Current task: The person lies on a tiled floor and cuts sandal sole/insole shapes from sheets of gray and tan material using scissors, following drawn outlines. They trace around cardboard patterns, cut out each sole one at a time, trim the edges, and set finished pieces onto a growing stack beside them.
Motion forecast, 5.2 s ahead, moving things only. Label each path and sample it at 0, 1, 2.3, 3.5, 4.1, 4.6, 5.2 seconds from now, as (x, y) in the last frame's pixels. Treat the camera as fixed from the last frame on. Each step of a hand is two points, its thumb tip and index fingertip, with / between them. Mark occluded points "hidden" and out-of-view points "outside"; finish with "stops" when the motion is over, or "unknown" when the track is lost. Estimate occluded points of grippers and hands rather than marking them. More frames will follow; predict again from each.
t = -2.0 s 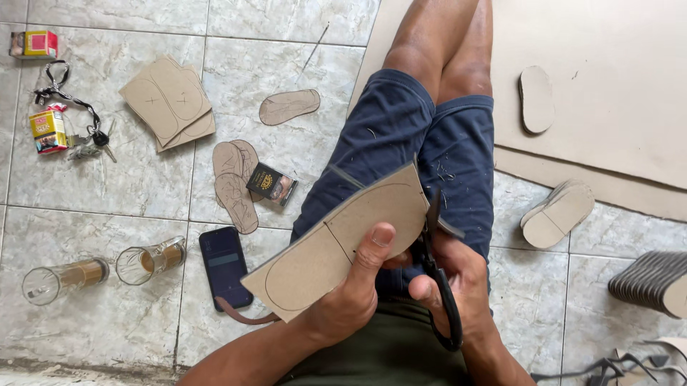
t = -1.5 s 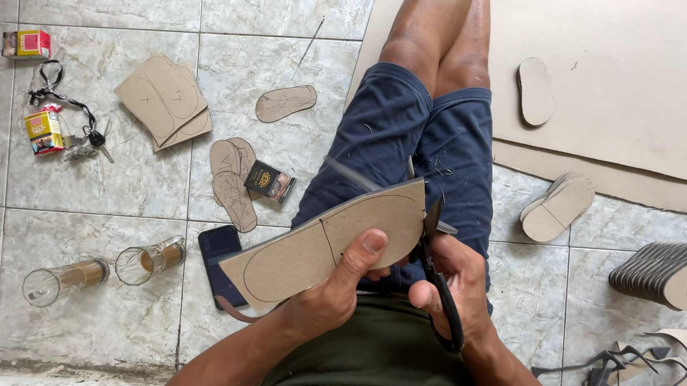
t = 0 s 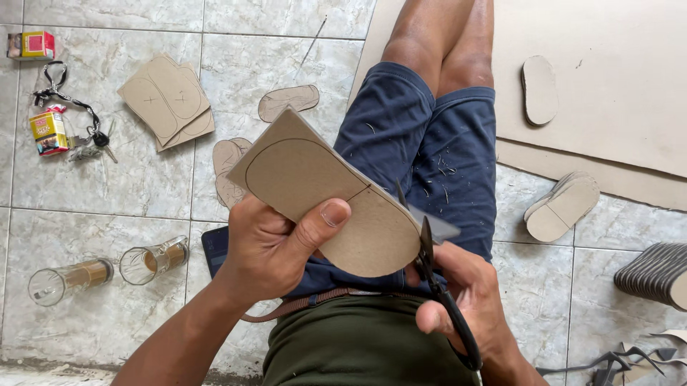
black scissors: (438, 284) (434, 294) (429, 252) (441, 293) (436, 269) (445, 275) (443, 279)
tan and gray sole piece: (333, 198) (360, 225) (395, 285) (366, 315) (335, 240) (340, 258) (326, 230)
tan outlined sheet piece with thin curved tail: (433, 226) (424, 227) (358, 182) (377, 177) (396, 167) stops
left hand: (335, 211)/(342, 214) (368, 233)/(377, 232) (383, 256)/(404, 247) (379, 275)/(398, 281) (386, 240)/(405, 238) (386, 245)/(405, 244) (375, 236)/(383, 246)
right hand: (430, 322)/(415, 277) (403, 324)/(418, 297) (408, 312)/(410, 270) (416, 318)/(410, 286) (416, 304)/(407, 261) (437, 312)/(412, 262) (435, 312)/(409, 265)

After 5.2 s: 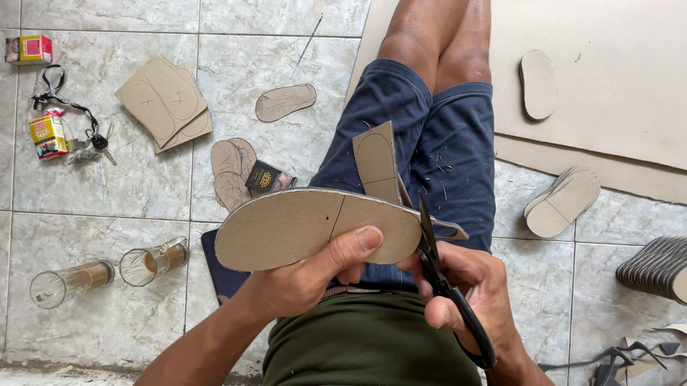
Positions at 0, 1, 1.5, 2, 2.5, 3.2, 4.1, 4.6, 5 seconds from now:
black scissors: (440, 277) (437, 276) (478, 248) (486, 238) (485, 239) (569, 251) (449, 278) (449, 271) (442, 272)
tan and gray sole piece: (320, 228) (313, 215) (420, 230) (432, 215) (431, 216) (525, 213) (563, 203) stops
tan outlined sheet piece with thin curved tail: (377, 166) (377, 166) (377, 166) (377, 166) (377, 166) (381, 155) (422, 258) (412, 291) (394, 299)
left hand: (369, 235)/(378, 244) (362, 234)/(357, 230) (404, 246)/(416, 228) (417, 238)/(426, 224) (417, 236)/(429, 219) (388, 205)/(412, 182) (398, 197)/(410, 197) (406, 229)/(415, 232) (398, 239)/(409, 242)
right hand: (430, 310)/(407, 263) (420, 321)/(418, 286) (432, 266)/(436, 249) (468, 249)/(443, 244) (465, 247)/(439, 247) (530, 250)/(530, 241) (416, 262)/(407, 218) (405, 280)/(408, 240) (412, 277)/(408, 251)

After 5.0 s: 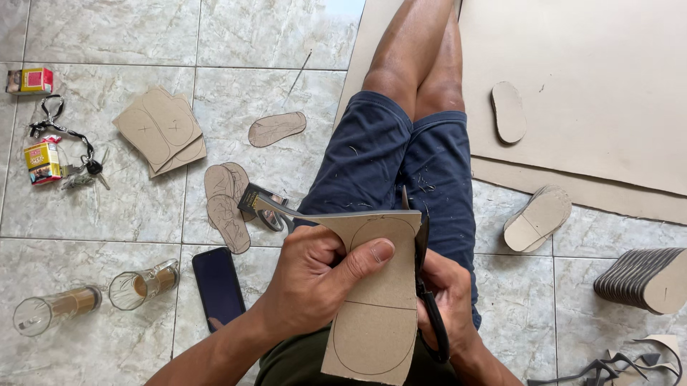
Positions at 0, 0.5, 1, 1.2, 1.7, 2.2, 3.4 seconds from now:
black scissors: (425, 284) (416, 285) (412, 292) (411, 288) (420, 277) (417, 280) (414, 293)
tan outlined sheet piece with thin curved tail: (374, 298) (339, 299) (317, 301) (295, 275) (313, 257) (309, 236) (316, 186)
left hand: (381, 250)/(392, 254) (366, 252)/(374, 262) (357, 266)/(353, 279) (360, 220)/(330, 236) (364, 238)/(375, 242) (355, 235)/(361, 244) (332, 213)/(336, 218)
right hand: (397, 290)/(393, 265) (390, 299)/(381, 270) (390, 310)/(385, 284) (385, 308)/(382, 286) (411, 297)/(390, 244) (406, 302)/(387, 268) (395, 327)/(387, 294)

